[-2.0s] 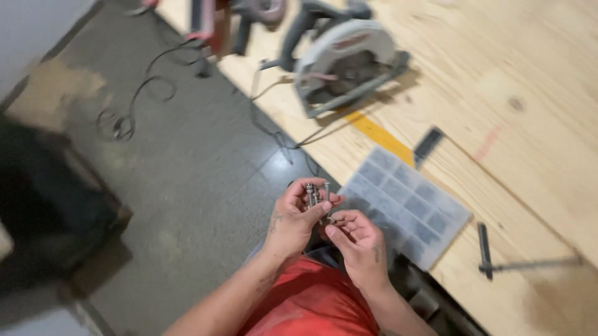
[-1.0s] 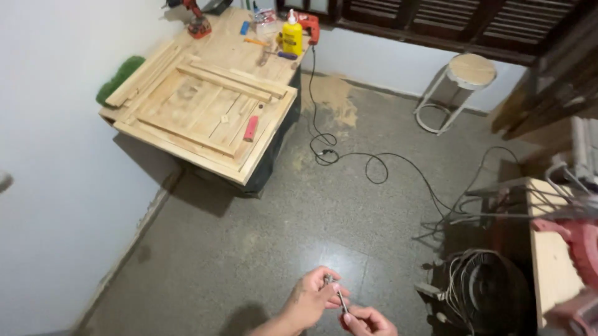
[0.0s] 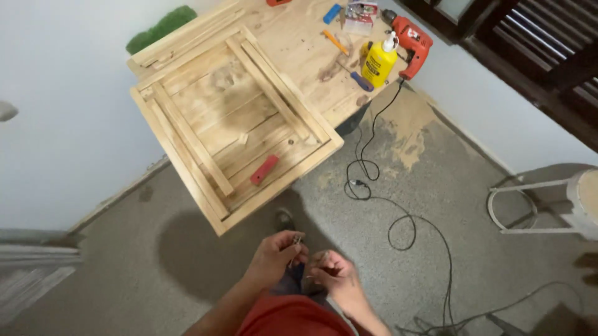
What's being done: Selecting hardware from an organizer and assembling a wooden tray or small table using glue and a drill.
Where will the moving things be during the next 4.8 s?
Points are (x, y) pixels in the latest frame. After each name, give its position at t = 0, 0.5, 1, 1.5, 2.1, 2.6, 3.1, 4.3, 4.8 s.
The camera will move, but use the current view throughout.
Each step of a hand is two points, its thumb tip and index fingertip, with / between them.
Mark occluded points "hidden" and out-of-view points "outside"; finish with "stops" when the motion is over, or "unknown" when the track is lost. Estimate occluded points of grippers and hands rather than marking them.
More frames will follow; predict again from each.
bunch of metal bolts: (297, 241) (292, 161) (260, 148) (232, 135) stops
bolt with wing nut: (318, 265) (333, 176) (331, 125) (270, 99) (248, 119) stops
red rectangular block: (264, 170) (264, 170) (264, 170) (264, 170) (264, 170) (264, 170) (264, 170) (264, 159) (328, 71)
left hand: (298, 244)/(306, 236) (292, 144)/(292, 147) (264, 130)/(262, 128) (233, 128)/(230, 127) (236, 125)/(228, 124) (226, 118)/(222, 118) (245, 134)/(238, 126) (266, 159)/(254, 154) (321, 73)/(319, 54)
right hand: (311, 270)/(322, 272) (329, 172)/(339, 160) (330, 115)/(332, 115) (273, 96)/(272, 94) (251, 118)/(250, 118) (257, 122)/(256, 121) (267, 132)/(266, 132) (294, 143)/(293, 143) (331, 100)/(329, 101)

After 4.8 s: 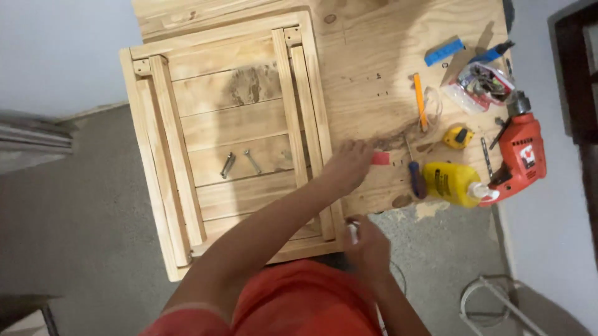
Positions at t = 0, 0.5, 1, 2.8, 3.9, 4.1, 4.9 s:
red rectangular block: (376, 159) (375, 150) (363, 151) stops
small metal nut: hidden (391, 182) (389, 165) stops
left hand: (362, 166)/(375, 140) (370, 161)/(379, 147) (309, 252)/(317, 239) (161, 304)/(164, 312) (180, 310)/(178, 313) (197, 319)/(199, 319) (288, 277)/(294, 272)
right hand: (349, 227)/(349, 220) (393, 184)/(400, 185) (394, 189)/(401, 171) outside outside outside (368, 300)/(369, 296)

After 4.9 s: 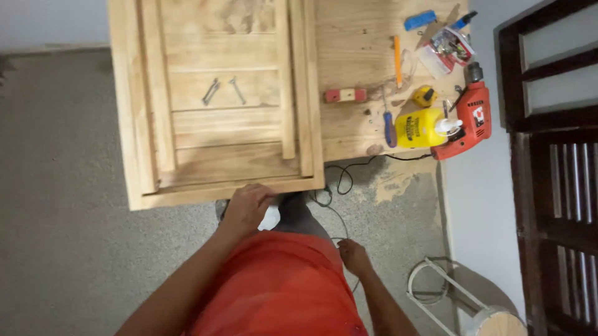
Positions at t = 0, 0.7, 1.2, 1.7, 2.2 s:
left hand: (271, 198)/(277, 195) (300, 172)/(297, 170) (302, 172)/(298, 175) (304, 174)/(309, 180) (281, 193)/(279, 179)
right hand: (339, 249)/(339, 246) (372, 225)/(369, 220) (373, 225)/(371, 224) (401, 218)/(394, 217) (487, 60)/(481, 70)

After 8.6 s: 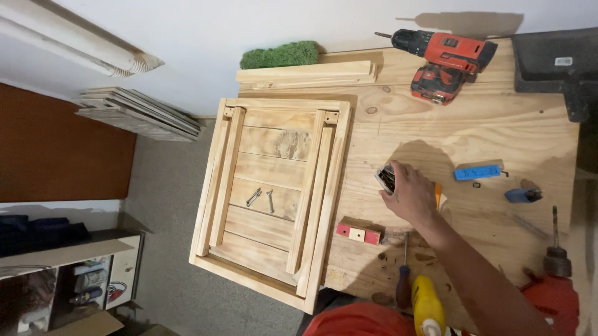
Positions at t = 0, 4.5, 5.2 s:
right hand: (383, 193)/(394, 162) outside outside

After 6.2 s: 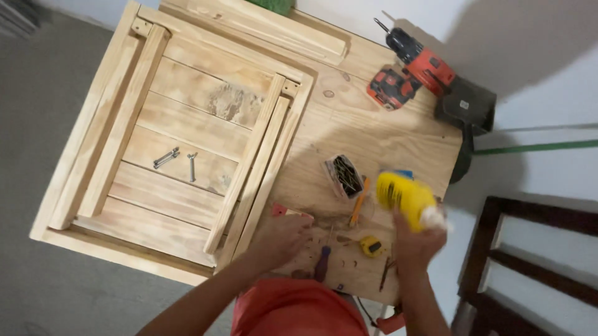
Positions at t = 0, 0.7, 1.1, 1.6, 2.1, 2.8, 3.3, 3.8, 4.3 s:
small square wooden block: (293, 214) (293, 214) (293, 214) (293, 214) (293, 214) (293, 214) (328, 244) (360, 273) (380, 284)
red rectangular block: (291, 214) (291, 214) (291, 214) (291, 214) (291, 214) (291, 214) (303, 216) (390, 278) (399, 294)
clear plastic box of drill bits: (344, 176) (346, 178) (347, 165) (352, 39) (363, 25) hidden hidden hidden hidden
yellow glue bottle: (407, 198) (409, 126) (432, 121) (434, 122) (436, 122) (431, 126) (418, 133) stops
left hand: (312, 238)/(317, 227) (339, 176)/(342, 168) (332, 157)/(334, 157) (341, 31)/(335, 23) (347, 28)/(346, 23) (334, 148)/(332, 144) (293, 225)/(297, 210) (378, 293)/(391, 267) (294, 253)/(292, 247)
right hand: (388, 205)/(428, 207) (397, 126)/(423, 118) (426, 119)/(454, 112) (428, 116)/(459, 106) (434, 115)/(463, 107) (431, 122)/(455, 113) (340, 250)/(344, 245) (383, 280)/(388, 271) (379, 305)/(400, 307)

